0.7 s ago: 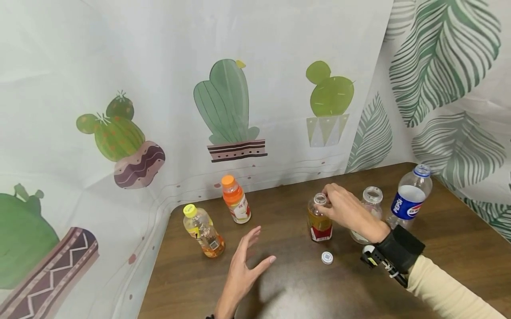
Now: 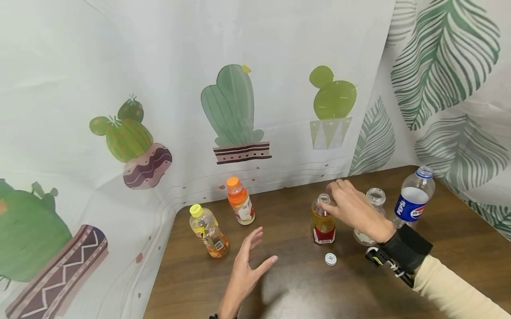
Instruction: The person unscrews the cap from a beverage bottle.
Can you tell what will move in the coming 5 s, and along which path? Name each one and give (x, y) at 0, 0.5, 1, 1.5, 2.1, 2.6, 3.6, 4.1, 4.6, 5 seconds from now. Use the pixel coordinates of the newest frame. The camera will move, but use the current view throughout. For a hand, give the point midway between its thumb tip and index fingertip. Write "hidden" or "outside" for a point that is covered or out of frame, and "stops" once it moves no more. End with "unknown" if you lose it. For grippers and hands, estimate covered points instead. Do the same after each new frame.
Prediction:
orange-labeled drink bottle: (241, 204) (241, 204) (241, 204) (240, 202) (241, 202) (250, 200) (273, 230) (273, 243) stops
orange bottle cap: (233, 182) (233, 182) (233, 182) (232, 180) (232, 182) (243, 176) (269, 202) (271, 215) (274, 217) (274, 213)
left hand: (265, 241) (254, 244) (246, 249) (245, 248) (245, 249) (245, 246) (265, 240) (276, 247) stops
right hand: (319, 197) (272, 176) (236, 182) (230, 184) (228, 184) (240, 181) (267, 209) (268, 222) (268, 222) (269, 217)

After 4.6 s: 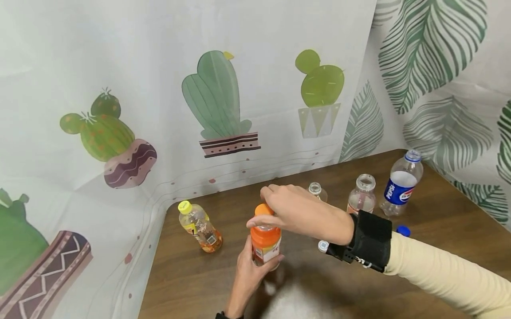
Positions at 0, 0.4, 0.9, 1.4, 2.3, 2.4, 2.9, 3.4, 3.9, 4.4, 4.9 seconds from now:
right hand: (257, 217) (259, 212) (256, 214) (254, 220) (259, 223) (255, 215) (257, 213) (254, 209) (252, 213) (250, 225) (253, 227)

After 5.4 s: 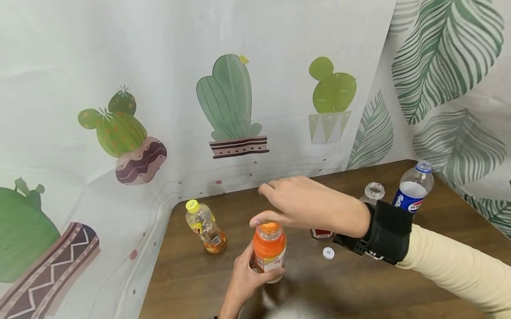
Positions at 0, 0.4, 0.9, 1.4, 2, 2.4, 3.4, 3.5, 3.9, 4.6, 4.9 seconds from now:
orange-labeled drink bottle: (270, 250) (271, 247) (269, 247) (260, 246) (240, 242) (240, 242) (241, 242) (241, 242) (241, 242) (251, 236) (253, 233)
orange bottle cap: (270, 226) (270, 218) (267, 218) (268, 207) (281, 235) (282, 253) (282, 261) stops
left hand: (273, 251) (273, 252) (272, 254) (264, 254) (246, 250) (246, 249) (246, 250) (246, 250) (246, 249) (256, 244) (259, 242)
right hand: (257, 214) (265, 226) (261, 225) (259, 214) (276, 242) (277, 254) (276, 264) (276, 264) (273, 243) (246, 209) (244, 213)

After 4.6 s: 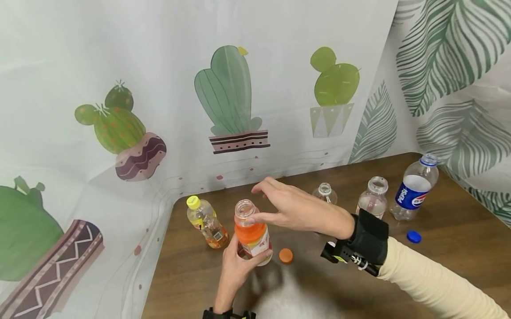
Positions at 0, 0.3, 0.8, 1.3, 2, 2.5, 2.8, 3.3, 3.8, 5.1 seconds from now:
orange-labeled drink bottle: (252, 233) (255, 231) (261, 228) (272, 209) (277, 212) stops
yellow-capped iced tea bottle: (208, 223) (208, 223) (208, 223) (208, 223) (208, 223) (208, 223) (208, 223) (208, 223) (208, 221) (215, 214)
left hand: (258, 240) (260, 238) (266, 236) (250, 232) (248, 236) (249, 241) (241, 244) (256, 258) (267, 265) (254, 260)
right hand: (248, 206) (246, 210) (249, 208) (263, 193) (269, 197) (267, 188) (248, 176) (207, 194) (194, 206) (201, 193)

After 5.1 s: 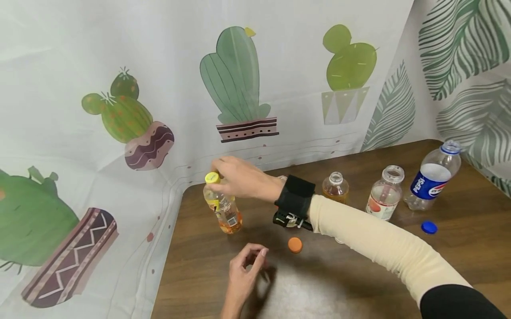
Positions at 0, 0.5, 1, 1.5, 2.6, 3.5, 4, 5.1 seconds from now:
yellow-capped iced tea bottle: (223, 205) (245, 196) (273, 215) (281, 231) (282, 236) (276, 236) (273, 235) (282, 243)
left hand: (262, 250) (260, 246) (268, 233) (285, 237) (284, 243) (279, 248) (276, 245) (284, 251)
right hand: (208, 184) (231, 171) (259, 190) (271, 205) (274, 207) (268, 196) (265, 205) (274, 223)

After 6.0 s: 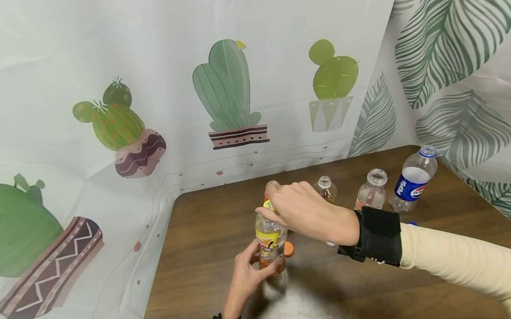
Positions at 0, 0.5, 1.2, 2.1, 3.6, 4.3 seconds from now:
right hand: (263, 206) (262, 214) (263, 218) (266, 211) (265, 210) (251, 214)

